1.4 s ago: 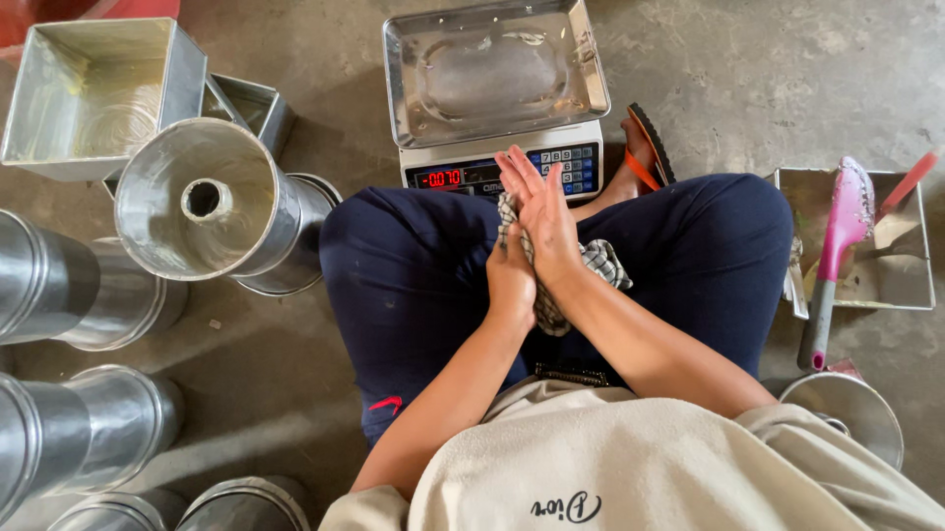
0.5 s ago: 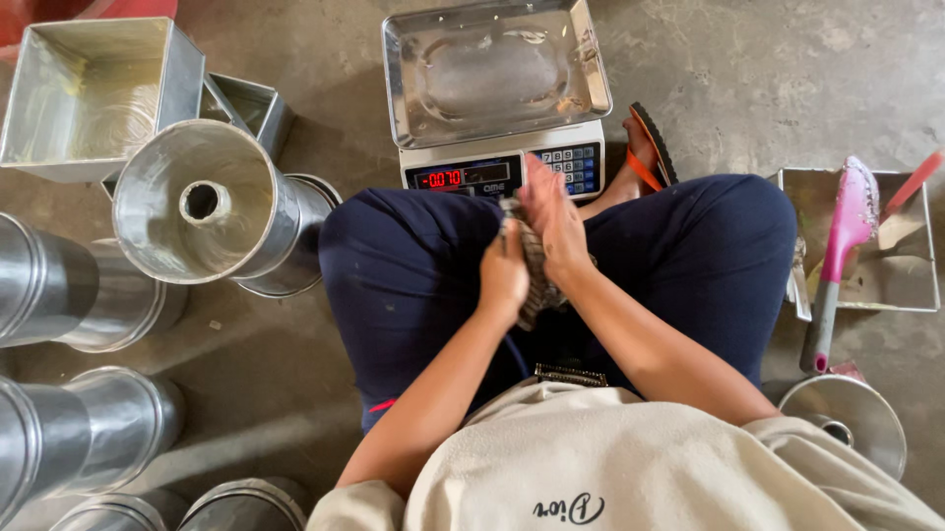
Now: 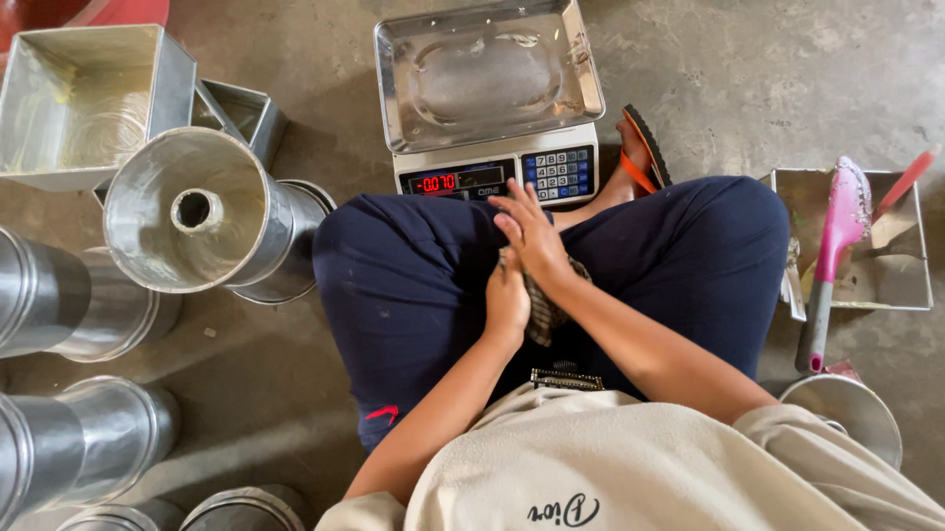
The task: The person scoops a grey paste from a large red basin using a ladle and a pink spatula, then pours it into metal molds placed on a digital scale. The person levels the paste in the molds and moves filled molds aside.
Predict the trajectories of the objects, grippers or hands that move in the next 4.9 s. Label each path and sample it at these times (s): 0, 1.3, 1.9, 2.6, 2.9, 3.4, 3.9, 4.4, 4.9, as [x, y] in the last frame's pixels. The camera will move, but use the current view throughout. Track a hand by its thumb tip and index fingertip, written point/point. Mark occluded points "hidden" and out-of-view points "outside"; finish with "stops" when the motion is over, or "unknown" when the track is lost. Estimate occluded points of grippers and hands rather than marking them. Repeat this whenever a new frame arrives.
checkered cloth: [543, 302] [555, 260] [539, 239] [551, 197] [561, 177] [550, 218] [554, 210] [542, 229] [564, 199]
left hand: [508, 246]/[527, 243] [566, 218]/[546, 180] [518, 179]/[526, 196] [520, 185]/[558, 183] [580, 208]/[564, 176] [514, 178]/[527, 154] [555, 205]/[555, 185] [534, 187]/[551, 193] [571, 209]/[547, 171]
right hand: [499, 221]/[493, 203] [568, 183]/[542, 188] [524, 238]/[525, 247] [541, 214]/[535, 199] [575, 189]/[548, 189] [542, 212]/[531, 216] [563, 211]/[542, 211] [534, 229]/[528, 224] [569, 203]/[550, 200]

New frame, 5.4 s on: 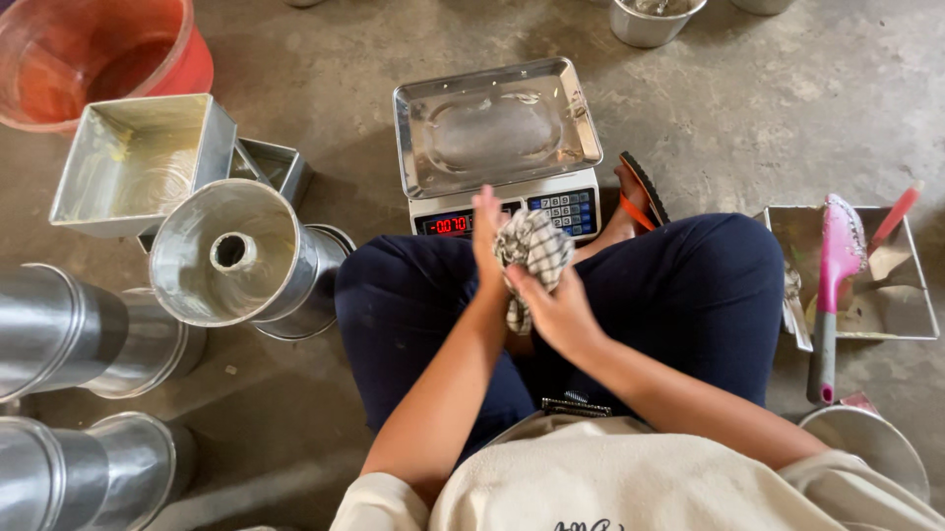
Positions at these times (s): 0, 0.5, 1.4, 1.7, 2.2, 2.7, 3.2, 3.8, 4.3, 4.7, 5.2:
checkered cloth: [533, 257] [566, 240] [572, 222] [514, 252] [334, 428] [286, 483] stops
stack of round metal tube molds: [251, 261] [251, 261] [251, 261] [251, 261] [251, 261] [251, 261] [245, 262] [247, 258] [250, 253] [251, 245] [250, 237]
left hand: [480, 202]/[492, 184] [568, 227]/[565, 194] [578, 238]/[556, 210] [483, 208]/[499, 222] [322, 383]/[316, 377] [270, 361]/[266, 355] [267, 340]/[286, 332] [266, 336]/[287, 317] [268, 332]/[299, 316] [269, 324]/[303, 311] [278, 316]/[297, 309]
right hand: [521, 263]/[524, 245] [568, 242]/[545, 232] [570, 237]/[551, 228] [519, 276]/[499, 275] [519, 265]/[487, 267] [505, 259]/[480, 267] [534, 238]/[509, 245] [547, 239]/[525, 244] [550, 242]/[528, 248] [554, 245]/[531, 248] [561, 245]/[539, 247]

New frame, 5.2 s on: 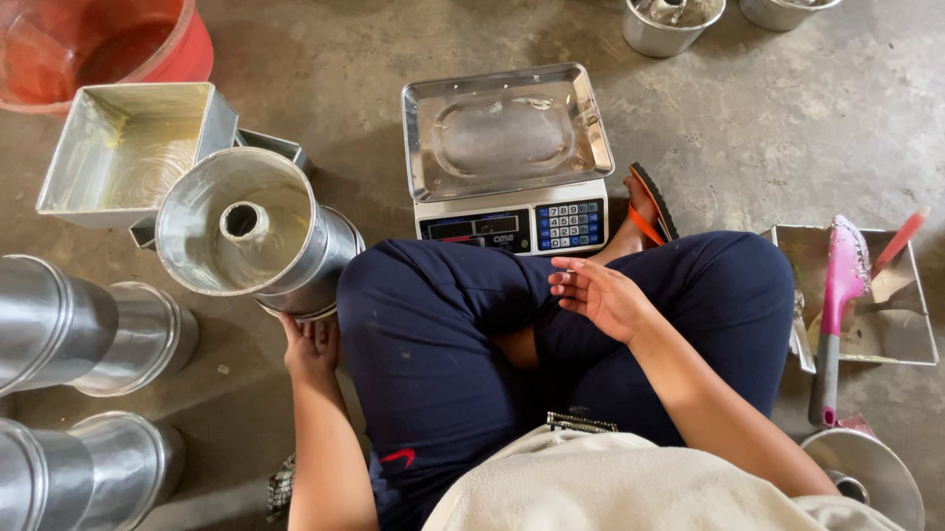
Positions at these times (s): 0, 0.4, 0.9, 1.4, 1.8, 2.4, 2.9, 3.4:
stack of round metal tube molds: [260, 236] [258, 233] [276, 212] [297, 169] [300, 156] stops
left hand: [280, 317]/[299, 310] [293, 315]/[270, 314] [308, 290]/[287, 292] [328, 250]/[318, 243] [331, 236]/[325, 232] [379, 248]/[369, 246] [526, 362]/[511, 312] [381, 363]/[366, 347]
right hand: [579, 265]/[556, 264] [575, 265]/[553, 264] [571, 264]/[550, 265] [567, 264]/[547, 262] [566, 263]/[546, 262] [566, 267]/[545, 265] [560, 273]/[542, 270] [523, 283]/[501, 270]

